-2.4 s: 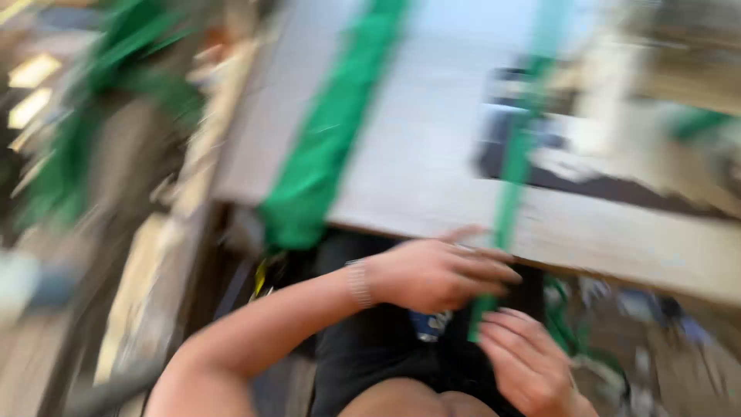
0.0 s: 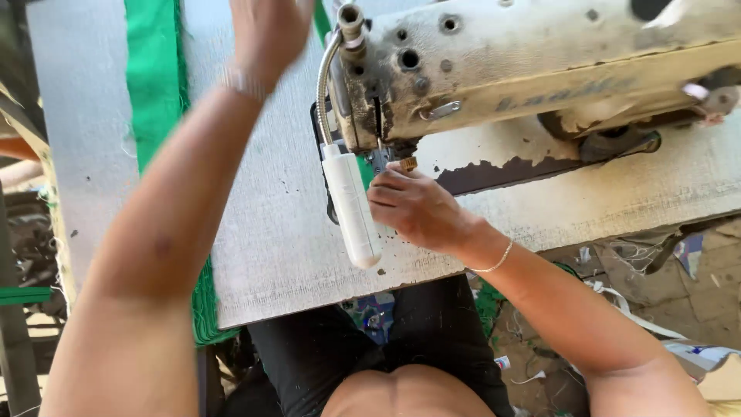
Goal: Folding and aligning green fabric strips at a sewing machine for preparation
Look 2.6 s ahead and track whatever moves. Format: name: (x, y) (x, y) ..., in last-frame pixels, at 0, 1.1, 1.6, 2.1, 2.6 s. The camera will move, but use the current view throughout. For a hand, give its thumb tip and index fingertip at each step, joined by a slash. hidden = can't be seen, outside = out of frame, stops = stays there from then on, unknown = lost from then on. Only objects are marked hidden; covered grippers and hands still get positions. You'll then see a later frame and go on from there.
narrow sewn green strap: (342, 98) (324, 67) (308, 65) (321, 2) (321, 2)
right hand: (375, 199)/(373, 206) (408, 191)/(412, 187) (467, 189)/(462, 178) (467, 188)/(466, 172) (453, 189)/(461, 173)

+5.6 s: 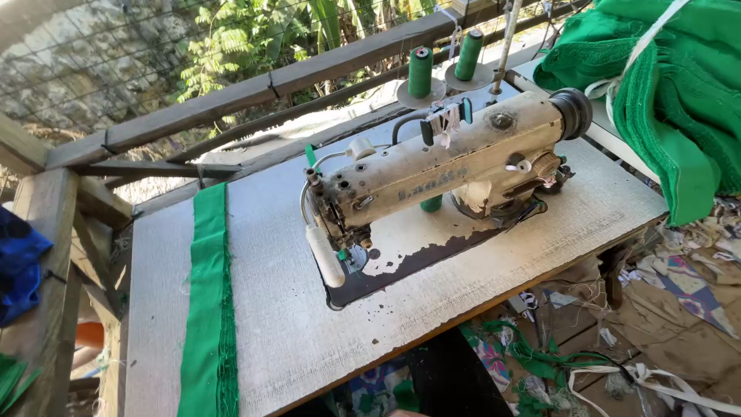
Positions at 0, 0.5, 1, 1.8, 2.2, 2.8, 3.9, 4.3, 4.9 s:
green fabric strip: hidden hidden (383, 406) (387, 374) (394, 399) (418, 395) (415, 381) (414, 371) (407, 365)

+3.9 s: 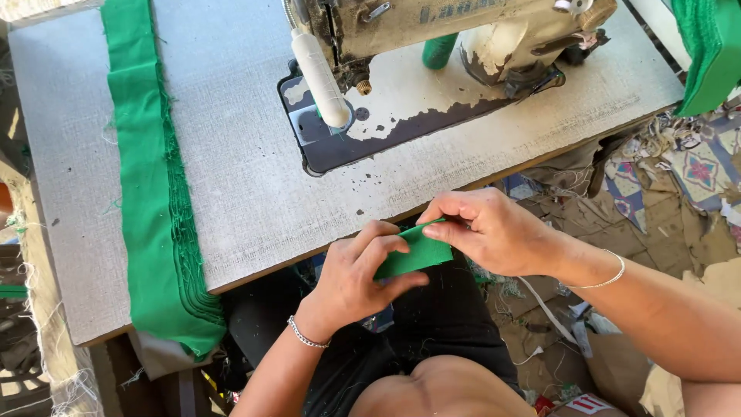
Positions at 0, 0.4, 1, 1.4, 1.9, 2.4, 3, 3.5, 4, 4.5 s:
green fabric strip: (411, 251) (410, 241) (399, 236) (404, 236) (392, 239) (384, 236) (371, 249) (388, 244) (384, 247) (365, 228)
left hand: (420, 271)/(407, 252) (413, 248)/(400, 251) (409, 230)/(402, 226) (418, 238)/(403, 228) (404, 248)/(401, 241) (391, 246)/(383, 237) (385, 251)/(378, 238) (373, 245)/(377, 240) (375, 257)/(369, 258) (365, 242)/(361, 240)
right hand: (428, 230)/(426, 235) (424, 225)/(425, 231) (422, 220)/(419, 220) (420, 217)/(417, 217) (418, 231)/(414, 225) (411, 225)/(405, 218) (404, 229)/(404, 237) (412, 227)/(406, 232) (413, 228)/(405, 238) (391, 217)/(382, 213)

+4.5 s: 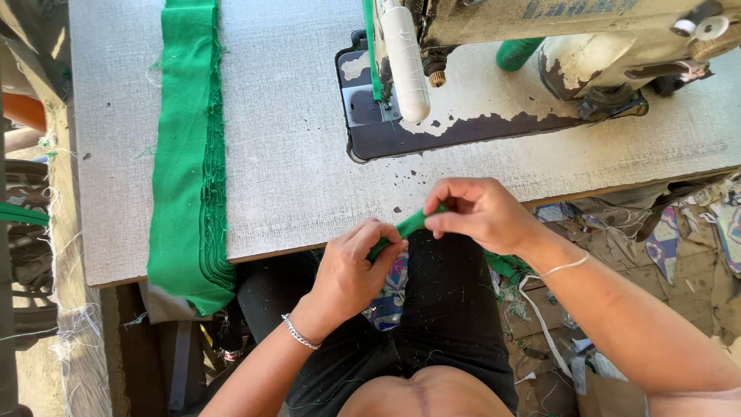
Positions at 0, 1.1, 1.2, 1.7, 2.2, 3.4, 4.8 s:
green fabric strip: (403, 229) (388, 227) (388, 225) (401, 207) (404, 206) (377, 260) (398, 245)
left hand: (401, 244)/(397, 242) (391, 203)/(384, 180) (393, 198)/(384, 171) (393, 154)/(382, 130) (384, 146)/(384, 115) (371, 292)/(369, 293) (397, 295)/(396, 306)
right hand: (433, 223)/(424, 217) (406, 194)/(396, 186) (410, 189)/(395, 180) (422, 145)/(413, 152) (416, 142)/(416, 142) (431, 349)/(422, 352) (409, 299)/(413, 311)

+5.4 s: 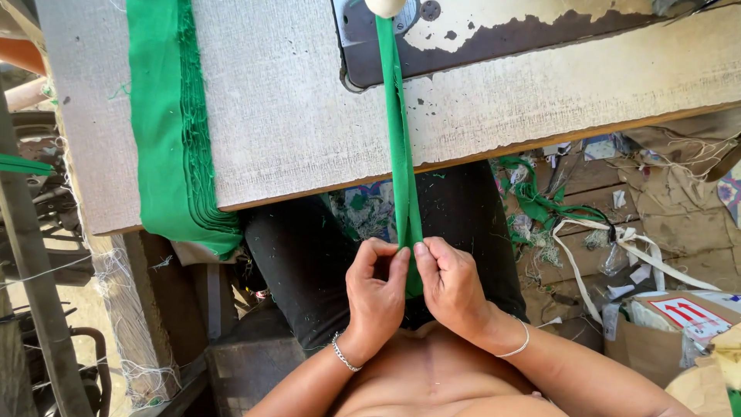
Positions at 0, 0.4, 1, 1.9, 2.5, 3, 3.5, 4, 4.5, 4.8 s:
green fabric strip: (404, 185) (401, 183) (396, 184) (416, 164) (416, 157) (406, 137) (411, 161) (406, 155) (404, 129) (395, 132)
left hand: (405, 252)/(399, 258) (403, 248)/(395, 260) (408, 260)/(401, 249) (407, 188)/(417, 180) (412, 101)/(409, 85) (413, 202)/(421, 170) (403, 126)/(406, 85) (414, 155)/(408, 100) (412, 144)/(414, 105) (405, 140)/(410, 110)
right hand: (420, 250)/(422, 264) (414, 250)/(414, 262) (422, 260)/(396, 261) (432, 260)/(435, 259) (437, 259)/(427, 254) (428, 261)/(422, 258) (431, 261)/(416, 255) (422, 260)/(410, 255) (411, 217)/(404, 213) (407, 206)/(396, 203)

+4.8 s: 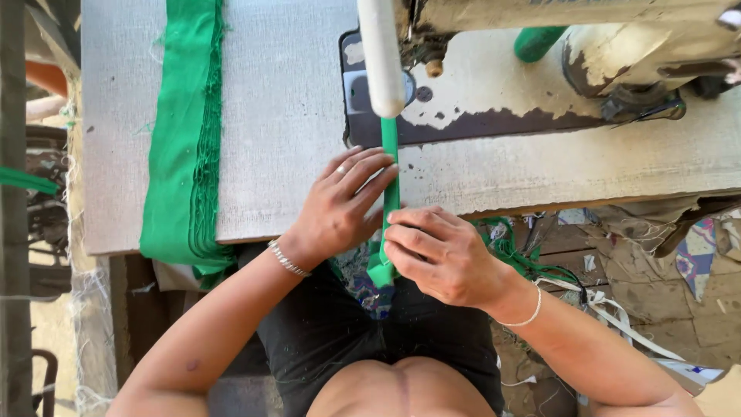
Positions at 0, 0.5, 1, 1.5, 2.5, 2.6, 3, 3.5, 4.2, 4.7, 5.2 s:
green fabric strip: (390, 191) (400, 183) (400, 194) (400, 196) (402, 176) (402, 182) (393, 187) (395, 188) (389, 165) (388, 207) (393, 178)
left hand: (397, 198)/(405, 174) (400, 236)/(404, 232) (407, 197)/(412, 157) (406, 199)/(408, 168) (411, 222)/(413, 184) (407, 226)/(412, 190) (402, 197)/(403, 171) (392, 158)/(394, 143) (395, 241)/(368, 207) (374, 284)/(370, 282) (388, 277)/(384, 289)
right hand: (394, 256)/(385, 252) (413, 260)/(396, 260) (402, 263)/(396, 264) (403, 258)/(394, 260) (406, 271)/(398, 266) (405, 273)/(397, 266) (401, 251)/(391, 248) (396, 178)/(387, 179) (410, 243)/(410, 228) (410, 256)/(406, 274) (425, 251)/(395, 269)

